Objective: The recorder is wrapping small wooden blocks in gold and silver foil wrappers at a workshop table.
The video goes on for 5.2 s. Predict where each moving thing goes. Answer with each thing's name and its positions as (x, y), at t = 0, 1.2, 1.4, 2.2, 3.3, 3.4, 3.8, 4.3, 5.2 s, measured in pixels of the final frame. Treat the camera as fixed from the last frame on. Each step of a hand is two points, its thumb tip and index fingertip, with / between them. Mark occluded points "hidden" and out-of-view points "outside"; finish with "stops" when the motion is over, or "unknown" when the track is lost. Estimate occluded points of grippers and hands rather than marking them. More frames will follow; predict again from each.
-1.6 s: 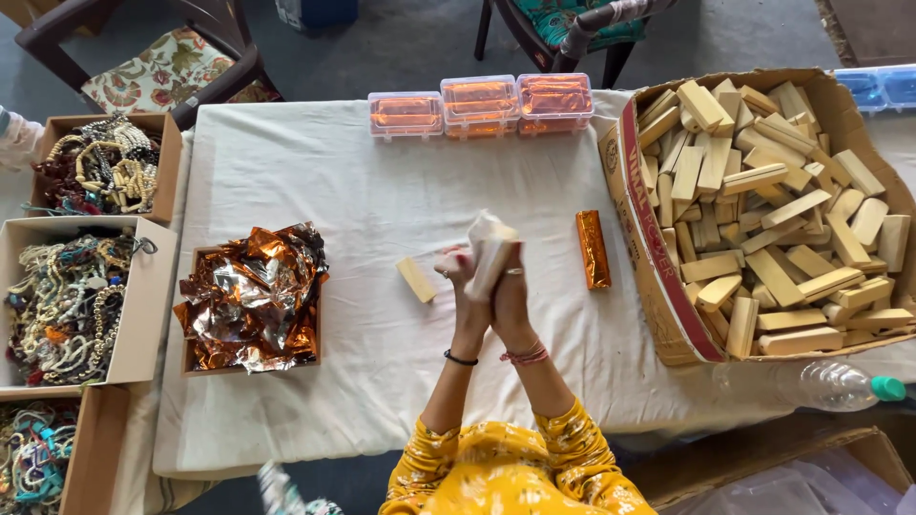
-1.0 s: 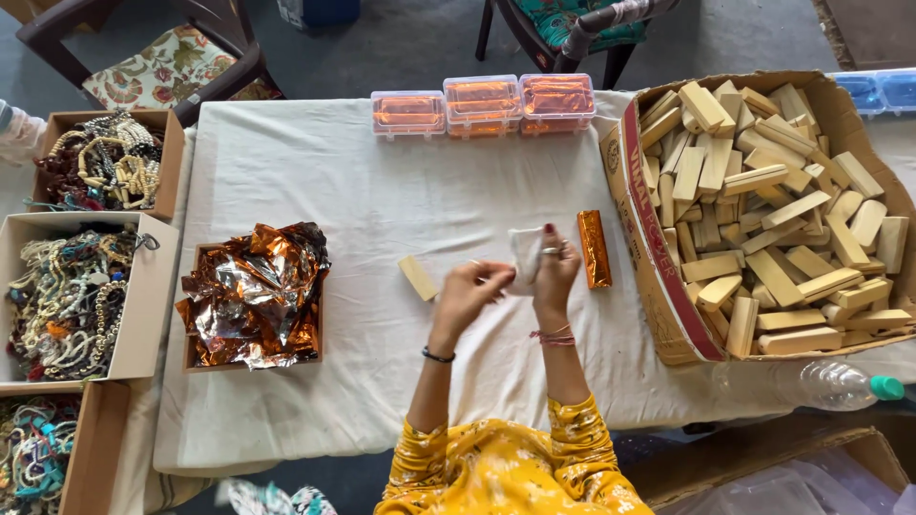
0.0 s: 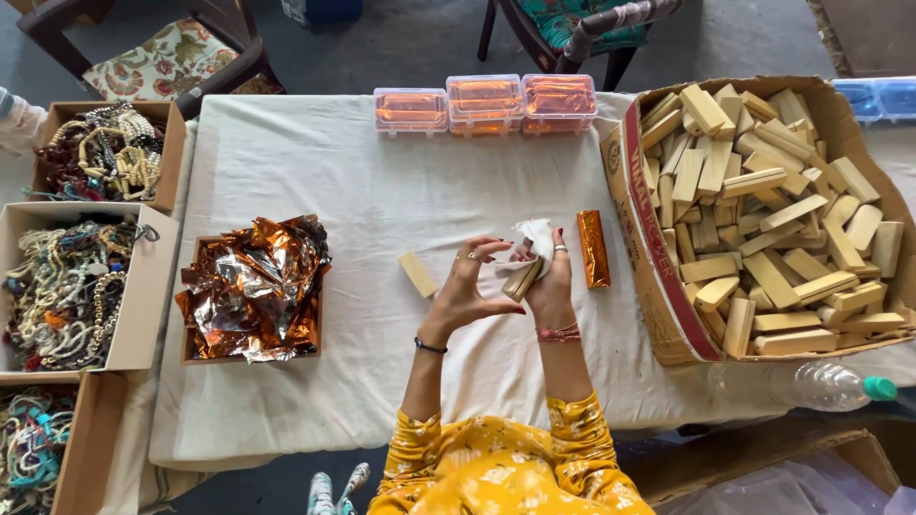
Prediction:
small wooden block: (522, 278) (513, 270) (509, 275) hidden hidden hidden hidden (486, 270) (482, 284)
white wiping cloth: (534, 240) (528, 231) (525, 231) (467, 232) (468, 232) (472, 228) (474, 239) (488, 254) (498, 298)
left hand: (522, 313)/(507, 244) (505, 282)/(494, 267) (520, 288)/(510, 252) (470, 254)/(487, 243) (461, 248)/(468, 222) (466, 250)/(482, 229) (458, 255)/(466, 242) (453, 260)/(462, 257) (440, 267)/(425, 272)
right hand: (558, 231)/(527, 226) (540, 237)/(530, 228) (533, 240)/(526, 234) (475, 262)/(475, 228) (466, 265)/(483, 225) (469, 261)/(479, 222) (470, 273)/(478, 236) (514, 247)/(496, 243) (512, 285)/(494, 294)

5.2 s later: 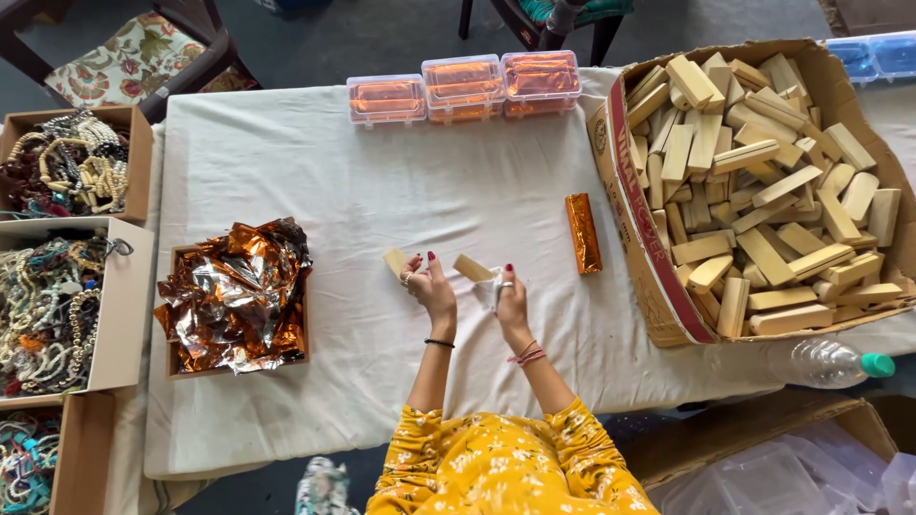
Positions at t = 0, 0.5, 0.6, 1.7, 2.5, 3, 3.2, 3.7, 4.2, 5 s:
small wooden block: (475, 270) (508, 276) (520, 279) (537, 267) (528, 263) stops
small wooden block: (399, 267) (398, 269) (400, 273) (441, 281) (444, 272) (436, 253) (436, 250) (461, 242) (472, 244) (495, 248)
white wiping cloth: (494, 282) (514, 295) (517, 297) (525, 301) (521, 301) (500, 303) (490, 307) (467, 227) (464, 198) (492, 223)
left hand: (432, 254)/(418, 259) (444, 287)/(411, 266) (441, 290)/(408, 268) (451, 312)/(440, 288) (454, 314)/(451, 286) (446, 274)/(425, 265) (444, 272)/(424, 265) (458, 260)/(457, 249) (448, 234)/(451, 219) (476, 254)/(489, 247)
right hand: (508, 268)/(490, 277) (535, 280)/(519, 280) (546, 282)/(525, 283) (543, 281)/(523, 293) (542, 282)/(519, 288) (520, 284)/(501, 289) (506, 288)/(487, 296) (470, 258)/(465, 232) (468, 236)/(462, 206) (508, 208)/(501, 201)

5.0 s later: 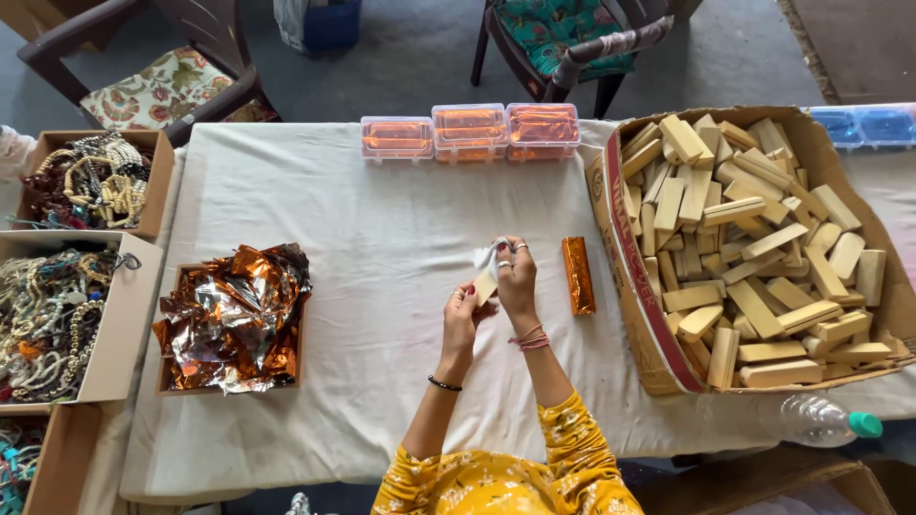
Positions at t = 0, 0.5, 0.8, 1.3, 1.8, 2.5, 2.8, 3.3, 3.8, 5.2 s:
small wooden block: (485, 283) (477, 294) (483, 288) (491, 298) (466, 278) (461, 281) (458, 277) (456, 279) (461, 280) (481, 287)
white wiping cloth: (488, 259) (473, 272) (494, 283) (500, 279) (488, 268) (482, 287) (469, 304) (464, 282) (477, 311) (497, 308)
left hand: (471, 289)/(484, 282) (463, 295)/(461, 292) (466, 287)/(457, 268) (478, 293)/(482, 270) (455, 288)/(460, 264) (457, 288)/(460, 268) (452, 286)/(452, 264) (444, 279)/(450, 260) (444, 279)/(445, 268) (491, 292)/(485, 279)
right hand: (504, 245)/(499, 238) (495, 270)/(482, 263) (510, 276)/(490, 279) (509, 282)/(508, 268) (479, 294)/(476, 267) (467, 308)/(467, 276) (469, 314)/(474, 277) (469, 324)/(456, 289) (476, 303)/(474, 279) (507, 286)/(498, 302)

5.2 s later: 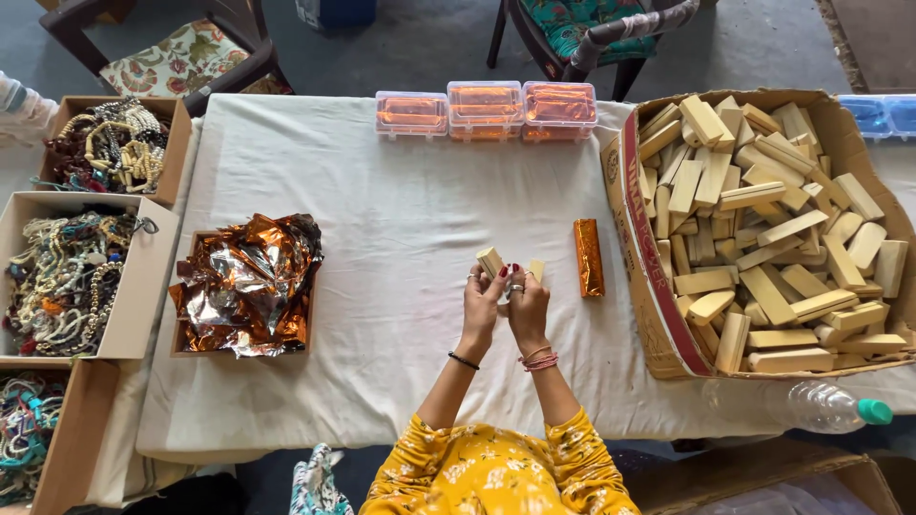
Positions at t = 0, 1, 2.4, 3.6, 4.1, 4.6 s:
small wooden block: (492, 267) (503, 289) (489, 236) hidden (488, 255) (500, 253)
white wiping cloth: (508, 289) (506, 251) (491, 243) (465, 239) (492, 224) (503, 232)
left hand: (503, 272)/(497, 260) (508, 303)/(501, 265) (489, 284)/(478, 259) (466, 260)/(470, 270) (486, 258)/(475, 237) (496, 272)/(492, 244)
right hand: (518, 267)/(509, 283) (527, 240)/(518, 226) (499, 237)/(507, 231) (483, 241)/(475, 222) (503, 238)/(503, 224) (512, 240)/(497, 235)

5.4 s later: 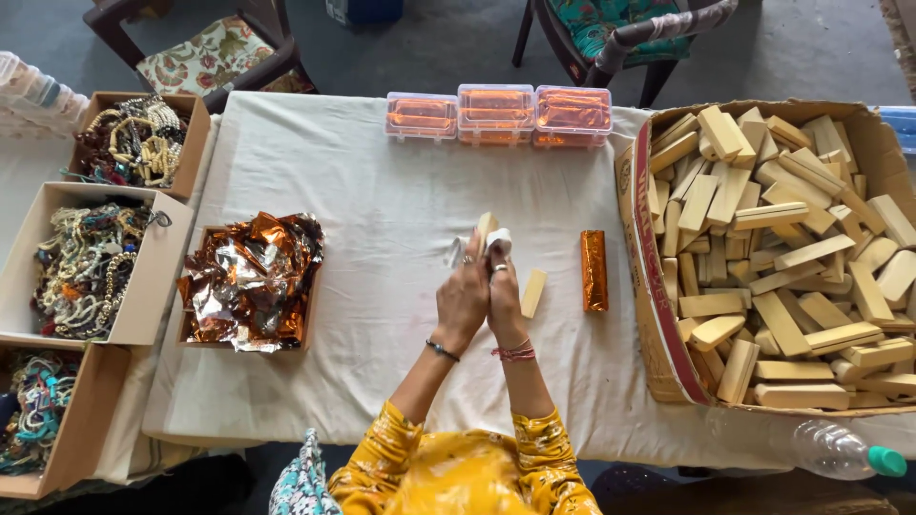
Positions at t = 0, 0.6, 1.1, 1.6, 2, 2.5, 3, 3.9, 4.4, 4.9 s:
small wooden block: (485, 236) (494, 278) (484, 256) (473, 233) (475, 233) (478, 238) (483, 251) (492, 275) (481, 239) (489, 248)
white wiping cloth: (487, 245) (511, 259) (500, 254) (470, 249) (472, 247) (475, 253) (467, 277) (494, 243) (473, 243) (479, 246)
left hand: (486, 262)/(474, 229) (482, 285)/(486, 271) (484, 280)/(477, 259) (465, 268)/(469, 265) (476, 274)/(468, 262) (485, 284)/(475, 276) (483, 299)/(457, 243) (494, 282)/(488, 269) (482, 268)/(480, 258) (491, 277)/(478, 253)
right hand: (501, 254)/(491, 239) (521, 254)/(505, 243) (517, 256)/(511, 236) (490, 257)/(491, 228) (491, 261)/(470, 250) (494, 257)/(477, 252) (476, 272)/(464, 269) (515, 249)/(508, 237) (495, 251)/(491, 231) (503, 254)/(487, 252)

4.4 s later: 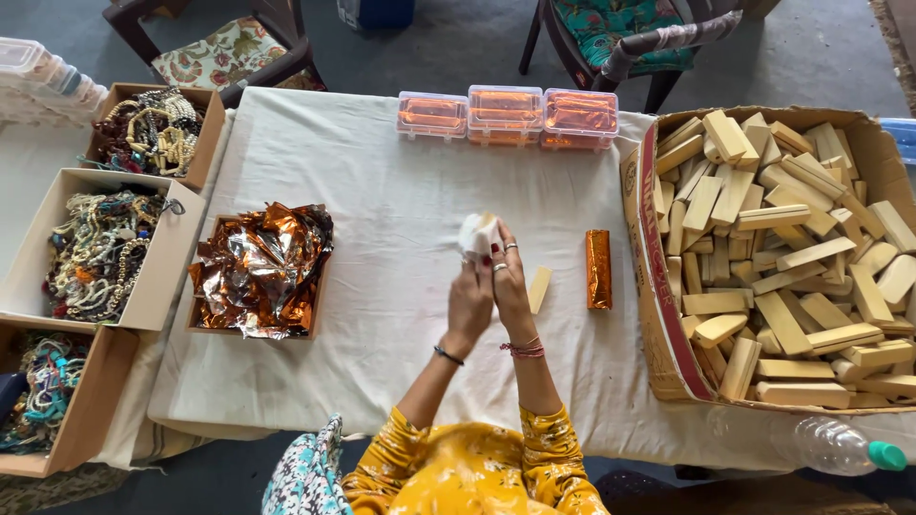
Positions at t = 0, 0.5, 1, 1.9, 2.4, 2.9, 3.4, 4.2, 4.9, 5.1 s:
small wooden block: (485, 232) (493, 241) (517, 276) (452, 234) (502, 278) (482, 224) (493, 243) (510, 275) (454, 252) (454, 271)
white wiping cloth: (477, 236) (483, 239) (525, 238) (478, 255) (526, 237) (478, 234) (480, 240) (508, 261) (471, 274) (513, 325)
left hand: (486, 260)/(484, 251) (495, 269)/(482, 245) (494, 281)/(503, 291) (461, 242)/(460, 232) (509, 288)/(496, 274) (463, 233)/(489, 241) (475, 257)/(475, 234) (506, 287)/(496, 268) (428, 240)/(460, 240) (454, 265)/(456, 261)
right hand: (499, 244)/(495, 225) (506, 247)/(491, 245) (548, 239)/(528, 234) (497, 262)/(487, 266) (549, 242)/(534, 249) (499, 253)/(497, 236) (488, 255)/(493, 225) (536, 246)/(508, 246) (483, 290)/(470, 270) (521, 312)/(515, 303)

